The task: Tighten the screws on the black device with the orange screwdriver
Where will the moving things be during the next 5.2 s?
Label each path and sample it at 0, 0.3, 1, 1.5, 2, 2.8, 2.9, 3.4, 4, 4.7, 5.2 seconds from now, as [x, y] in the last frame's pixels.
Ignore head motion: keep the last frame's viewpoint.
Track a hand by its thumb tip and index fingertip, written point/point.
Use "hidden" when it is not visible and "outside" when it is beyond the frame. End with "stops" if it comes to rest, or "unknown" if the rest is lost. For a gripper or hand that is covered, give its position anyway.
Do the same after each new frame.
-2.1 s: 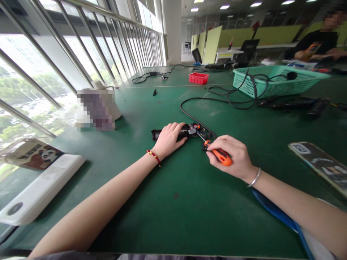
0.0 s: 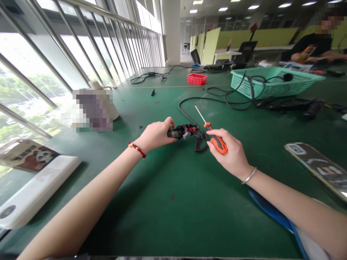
orange and black screwdriver: [214, 137] [204, 142] [201, 145] [200, 148] [210, 139] [209, 141] [209, 141] [208, 141] [211, 139] [210, 139] [207, 139]
small black screw: [141, 127] [141, 127] hidden hidden hidden hidden hidden hidden [202, 142] hidden hidden
left hand: [174, 139]/[173, 127] [180, 135]/[178, 125] [139, 128]/[142, 130] [144, 128]/[144, 126] [174, 132]/[177, 133] [186, 137]/[189, 138] [186, 136]/[189, 137] [185, 137]/[187, 138] [204, 144]/[205, 145] [202, 148]/[205, 146] [198, 146]/[197, 144]
right hand: [209, 143]/[206, 136] [201, 150]/[196, 138] [200, 154]/[193, 142] [199, 159]/[192, 149] [205, 148]/[203, 142] [204, 148]/[202, 141] [204, 148]/[202, 141] [203, 149]/[201, 142] [208, 145]/[203, 145] [206, 144]/[203, 145] [204, 144]/[200, 144]

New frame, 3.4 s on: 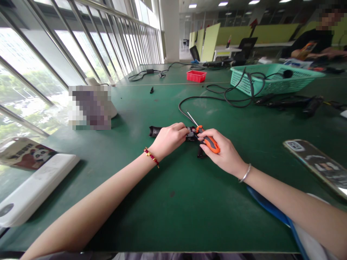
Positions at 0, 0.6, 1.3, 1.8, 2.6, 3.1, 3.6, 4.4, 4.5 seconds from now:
orange and black screwdriver: [207, 138] [210, 136] [209, 136] [206, 136] [201, 131] [199, 132] [217, 129] [223, 133] [223, 133]
left hand: [184, 134]/[186, 135] [203, 141]/[204, 142] [200, 145]/[203, 143] [197, 143]/[195, 141] [184, 141]/[185, 126] [184, 141]/[185, 126] [182, 137]/[181, 122] stops
right hand: [202, 146]/[200, 139] [206, 142]/[202, 142] [205, 141]/[202, 142] [203, 141]/[199, 141] [197, 135]/[194, 136] [196, 136]/[194, 137] [212, 133]/[217, 128] [219, 133]/[223, 133] [219, 133]/[222, 134]

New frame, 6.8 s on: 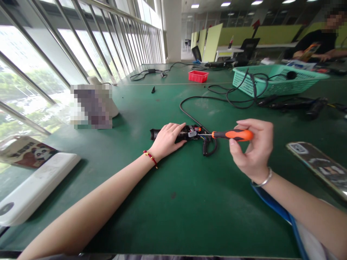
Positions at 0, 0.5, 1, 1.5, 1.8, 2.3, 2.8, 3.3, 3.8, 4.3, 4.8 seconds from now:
orange and black screwdriver: [227, 135] [226, 137] [225, 138] [227, 141] [226, 137] [225, 138] [225, 138] [227, 141] [227, 144] [226, 144] [226, 140]
right hand: [228, 139]/[235, 127] [226, 143]/[232, 131] [225, 140]/[233, 129] [225, 141]/[230, 132] [227, 142]/[234, 128] [224, 144]/[233, 130] [223, 143]/[233, 130] [224, 139]/[230, 133] [223, 141]/[226, 137] [223, 142]/[226, 137] [223, 142]/[229, 133]

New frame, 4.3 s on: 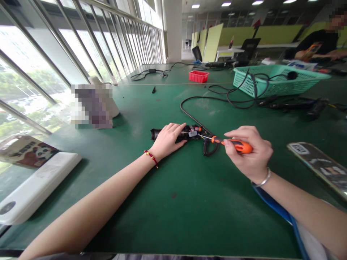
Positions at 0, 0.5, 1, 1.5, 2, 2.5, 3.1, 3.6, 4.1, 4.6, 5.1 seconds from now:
orange and black screwdriver: [227, 144] [227, 140] [226, 137] [226, 138] [225, 137] [227, 144] [226, 136] [225, 136] [227, 138] [228, 142] [227, 143]
right hand: [224, 141]/[227, 137] [224, 141]/[230, 132] [225, 142]/[235, 128] [225, 143]/[233, 129] [224, 142]/[233, 131] [222, 143]/[225, 136] [224, 141]/[233, 128] [224, 143]/[235, 128] [224, 139]/[231, 127] [223, 139]/[227, 129] [222, 141]/[226, 135]

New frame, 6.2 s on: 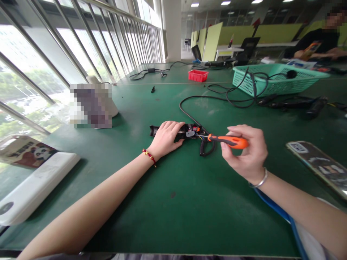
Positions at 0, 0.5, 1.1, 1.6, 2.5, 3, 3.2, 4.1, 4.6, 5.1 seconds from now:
orange and black screwdriver: [223, 140] [224, 144] [225, 142] [223, 138] [222, 137] [221, 138] [224, 144] [224, 144] [221, 141] [226, 133]
right hand: [221, 144]/[228, 133] [220, 144]/[222, 137] [221, 142]/[225, 134] [221, 144]/[229, 130] [221, 144]/[229, 129] [220, 145]/[226, 133] [221, 144]/[223, 135] [220, 144]/[222, 137] [219, 145]/[223, 134] [225, 133]/[231, 123]

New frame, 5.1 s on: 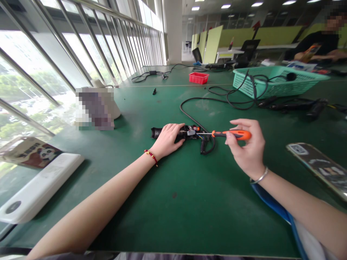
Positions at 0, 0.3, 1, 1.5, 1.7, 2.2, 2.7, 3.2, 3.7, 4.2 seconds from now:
orange and black screwdriver: [226, 134] [227, 132] [228, 130] [228, 128] [228, 128] [227, 127] [228, 118] [218, 99] stops
black corded device: [179, 133] [179, 133] [177, 130] [177, 128] [177, 127] [176, 126] [176, 126] [177, 116] stops
left hand: [183, 139]/[186, 126] [184, 139]/[185, 126] [182, 136]/[185, 122] [181, 134]/[185, 120] [180, 134]/[184, 120] [181, 133]/[185, 119] [181, 132]/[183, 120] [181, 120]/[183, 109] [180, 119]/[180, 109] [180, 120]/[180, 109]
right hand: [225, 135]/[231, 125] [229, 130]/[231, 126] [229, 129]/[228, 130] [230, 129]/[231, 119] [230, 125]/[228, 127] [228, 125]/[227, 121] [232, 117]/[230, 115] [221, 93]/[219, 100] [217, 95]/[218, 94] [217, 96]/[219, 94]

